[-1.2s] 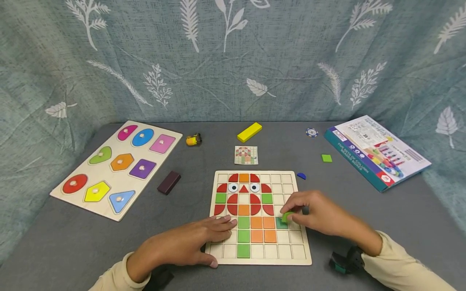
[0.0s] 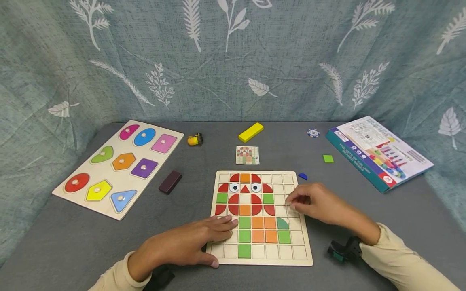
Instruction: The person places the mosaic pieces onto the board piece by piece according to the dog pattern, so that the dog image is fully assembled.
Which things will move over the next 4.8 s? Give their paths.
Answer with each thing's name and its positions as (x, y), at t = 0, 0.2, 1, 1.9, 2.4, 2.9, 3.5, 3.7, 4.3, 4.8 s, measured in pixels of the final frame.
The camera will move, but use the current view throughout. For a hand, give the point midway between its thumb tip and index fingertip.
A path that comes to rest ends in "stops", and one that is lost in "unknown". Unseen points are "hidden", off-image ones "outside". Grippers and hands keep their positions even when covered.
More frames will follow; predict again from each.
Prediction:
green square mosaic tile: (328, 158) (328, 158) (328, 158) (327, 162) (324, 162) (309, 172) (296, 196) (291, 207) (286, 244) (286, 252)
right hand: (278, 203) (284, 184) (309, 157) (311, 160) (311, 159) (298, 167) (283, 191) (278, 200) (270, 238) (269, 246)

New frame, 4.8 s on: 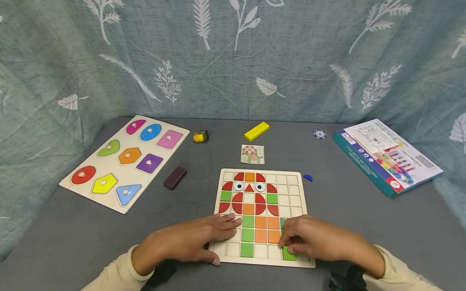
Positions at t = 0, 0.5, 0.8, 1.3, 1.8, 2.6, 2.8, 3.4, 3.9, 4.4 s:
blue semicircle mosaic tile: (308, 177) (308, 177) (308, 177) (308, 177) (308, 181) (304, 186) (302, 193) (296, 217) (296, 226) hidden
right hand: (272, 246) (278, 219) (288, 188) (295, 175) (293, 178) (291, 183) (288, 190) (283, 215) (283, 224) unknown

